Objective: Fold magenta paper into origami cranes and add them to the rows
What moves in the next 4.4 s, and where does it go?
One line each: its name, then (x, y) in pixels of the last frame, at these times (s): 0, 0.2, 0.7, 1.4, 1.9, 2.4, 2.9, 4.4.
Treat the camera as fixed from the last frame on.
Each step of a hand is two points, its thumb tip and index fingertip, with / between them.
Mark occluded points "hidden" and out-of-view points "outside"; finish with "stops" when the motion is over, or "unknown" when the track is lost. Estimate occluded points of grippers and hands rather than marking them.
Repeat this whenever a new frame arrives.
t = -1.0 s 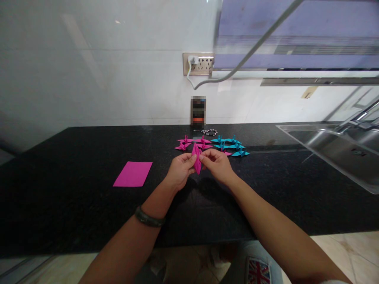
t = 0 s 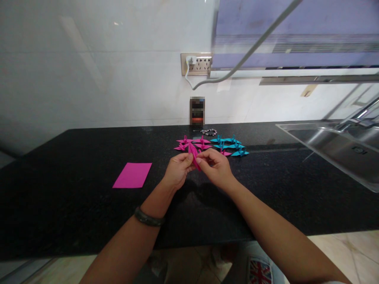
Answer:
left hand: (194, 155)/(196, 158) (195, 156)/(196, 159) (194, 155)/(195, 159) (198, 157)/(198, 159) (196, 157)/(196, 159) (200, 159)/(201, 161) (200, 158)/(204, 163) (195, 156)/(197, 159)

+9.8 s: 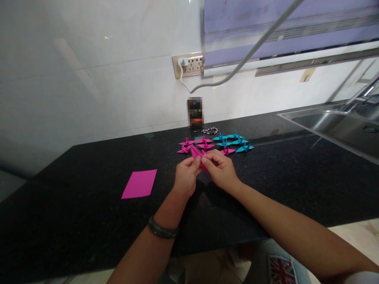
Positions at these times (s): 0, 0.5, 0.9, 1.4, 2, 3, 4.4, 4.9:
folded magenta origami paper: (198, 157) (198, 156) (197, 155) (197, 155) (198, 158) (205, 170) (213, 153) (204, 165)
left hand: (202, 157)/(204, 158) (199, 157)/(202, 157) (200, 157)/(202, 157) (201, 158)/(203, 158) (200, 158)/(201, 160) (210, 167)/(208, 174) (212, 167)/(210, 174) (205, 163)/(201, 158)
right hand: (205, 159)/(201, 162) (205, 158)/(203, 157) (205, 159)/(202, 155) (204, 160)/(201, 161) (201, 160)/(203, 162) (203, 160)/(210, 166) (215, 143)/(220, 153) (205, 156)/(208, 163)

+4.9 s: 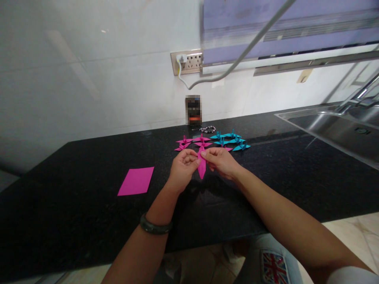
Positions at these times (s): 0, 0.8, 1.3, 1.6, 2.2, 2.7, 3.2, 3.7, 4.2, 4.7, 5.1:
folded magenta origami paper: (201, 163) (199, 160) (200, 160) (198, 161) (198, 162) (198, 161) (199, 162) (200, 164) (199, 164) (201, 166) (194, 158)
left hand: (202, 161)/(198, 156) (199, 163)/(200, 155) (199, 164)/(199, 158) (200, 161)/(197, 159) (198, 157)/(197, 160) (198, 157)/(196, 158) (198, 157)/(195, 159) (199, 157)/(198, 156) (199, 157)/(197, 158) (201, 159)/(199, 163) (194, 153)/(194, 157)
right hand: (202, 154)/(205, 161) (203, 161)/(200, 156) (203, 160)/(199, 159) (202, 162)/(199, 160) (200, 158)/(201, 161) (200, 157)/(201, 161) (199, 157)/(201, 156) (199, 159)/(203, 164) (198, 165)/(203, 168) (196, 167)/(201, 172) (196, 162)/(198, 164)

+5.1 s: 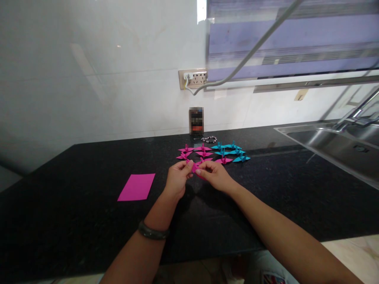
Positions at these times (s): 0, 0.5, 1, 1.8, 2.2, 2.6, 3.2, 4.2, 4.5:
left hand: (195, 163)/(195, 167) (198, 163)/(197, 169) (201, 168)/(197, 165) (201, 171)/(199, 165) (201, 170)/(199, 167) (199, 167)/(198, 168) (199, 166)/(199, 169) (198, 166)/(193, 162) (198, 166)/(191, 160)
right hand: (197, 172)/(199, 174) (198, 174)/(198, 174) (199, 169)/(200, 162) (201, 170)/(198, 166) (202, 169)/(198, 168) (200, 167)/(199, 169) (201, 166)/(200, 170) (199, 166)/(200, 171) (199, 166)/(198, 168)

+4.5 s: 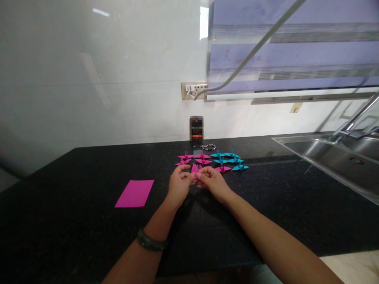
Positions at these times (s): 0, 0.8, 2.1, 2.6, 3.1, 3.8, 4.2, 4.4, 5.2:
left hand: (197, 174)/(191, 168) (197, 174)/(197, 175) (196, 173)/(196, 180) (195, 174)/(196, 179) (194, 172)/(194, 177) stops
right hand: (198, 174)/(197, 176) (197, 177)/(199, 182) (194, 182)/(196, 191) (194, 183)/(198, 189) (190, 177)/(194, 186) (193, 179)/(198, 185) (195, 174)/(196, 179) (199, 169)/(199, 176) (196, 177)/(196, 180)

